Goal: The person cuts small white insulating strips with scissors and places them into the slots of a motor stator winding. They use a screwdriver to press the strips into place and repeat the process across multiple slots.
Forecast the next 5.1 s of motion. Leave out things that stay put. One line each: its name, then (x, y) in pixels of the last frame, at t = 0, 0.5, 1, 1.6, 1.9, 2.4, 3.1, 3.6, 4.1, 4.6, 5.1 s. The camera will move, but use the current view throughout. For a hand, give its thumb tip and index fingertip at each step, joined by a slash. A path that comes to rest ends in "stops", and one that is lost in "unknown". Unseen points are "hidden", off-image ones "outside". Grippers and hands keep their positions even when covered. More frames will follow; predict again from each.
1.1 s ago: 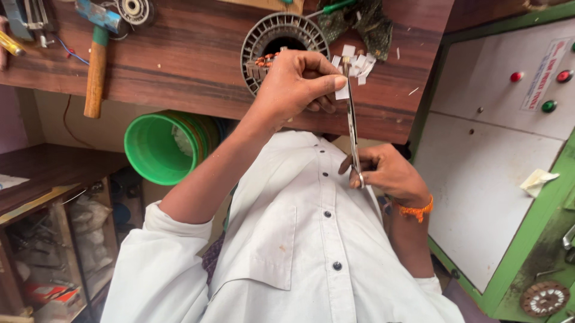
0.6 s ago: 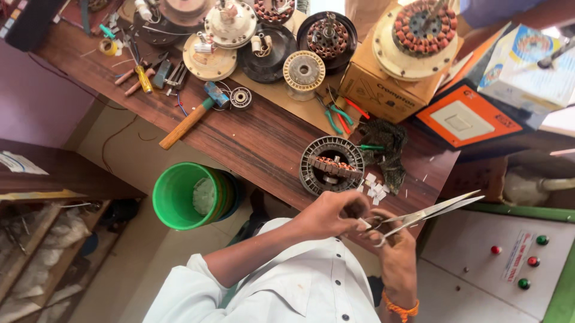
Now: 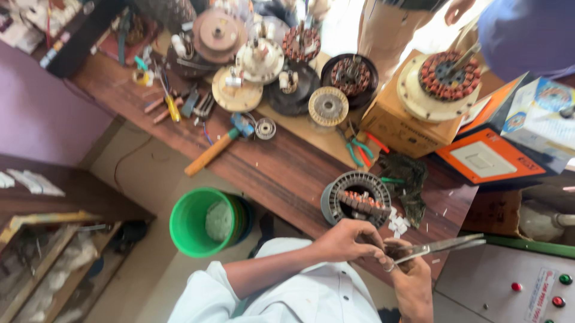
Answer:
large metal scissors: (426, 249) (446, 238) (441, 250) (391, 260) (386, 262) (383, 264) (424, 276) (428, 273) (389, 267) (391, 272) (411, 269)
small white insulating strip: hidden hidden (410, 220) (397, 230) (396, 229) (392, 229) (392, 226) (397, 231) (397, 236) (403, 237) (366, 238)
left hand: (379, 253)/(381, 247) (381, 238)/(390, 229) (399, 226)/(408, 222) (398, 225)/(401, 223) (396, 225)/(398, 221) (391, 223)/(393, 220) (390, 220)/(391, 222) (394, 227)/(397, 223) (394, 233)/(396, 231) (401, 233)/(403, 232) (362, 238)/(358, 236)
right hand: (381, 258)/(387, 242) (388, 235)/(398, 226) (404, 261)/(404, 249) (369, 306)/(359, 270) (364, 311)/(357, 273) (364, 310)/(358, 278) (389, 310)/(384, 287) (390, 315)/(386, 271) (365, 316)/(361, 277) (371, 319)/(366, 295) (395, 280)/(404, 276)

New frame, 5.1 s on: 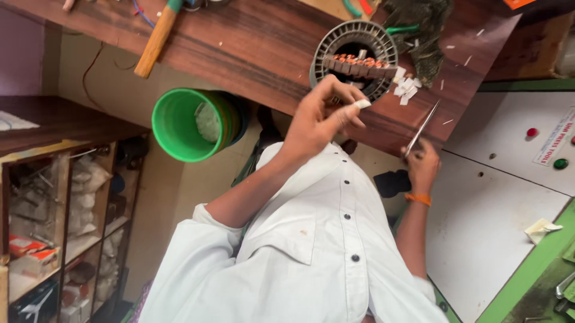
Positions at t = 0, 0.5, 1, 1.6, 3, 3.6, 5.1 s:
large metal scissors: (420, 132) (428, 102) stops
small white insulating strip: (362, 104) (380, 119) (378, 107) hidden (361, 58) hidden hidden
left hand: (356, 106)/(352, 104) (376, 116)/(374, 110) (371, 109)/(371, 102) (398, 112)/(397, 106) (339, 61)/(344, 52) (300, 65)/(303, 64) (402, 117)/(400, 109)
right hand: (401, 146)/(411, 141) (389, 122)/(392, 106) (376, 110)/(379, 98) (402, 116)/(411, 108) (375, 59)/(379, 48) (341, 66)/(349, 58) (391, 114)/(393, 103)

